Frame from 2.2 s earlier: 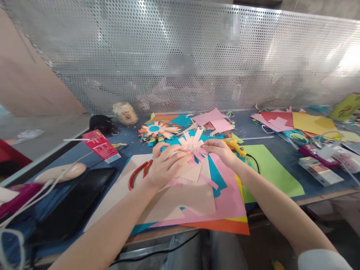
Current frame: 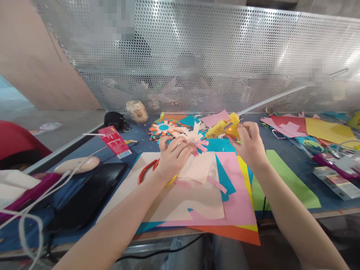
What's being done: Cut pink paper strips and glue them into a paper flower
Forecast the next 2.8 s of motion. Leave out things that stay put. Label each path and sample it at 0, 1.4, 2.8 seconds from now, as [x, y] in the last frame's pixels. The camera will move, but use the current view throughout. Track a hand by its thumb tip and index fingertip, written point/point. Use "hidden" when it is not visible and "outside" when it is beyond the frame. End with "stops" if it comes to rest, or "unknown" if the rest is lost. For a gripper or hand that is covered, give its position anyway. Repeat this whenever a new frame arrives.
yellow hot glue gun: [226, 127] [233, 144] hidden
left hand: [190, 148]/[193, 151] [191, 144]/[182, 140] [187, 141]/[179, 138]
right hand: [231, 135]/[233, 131] [236, 138]/[233, 134] [215, 152]/[213, 148]

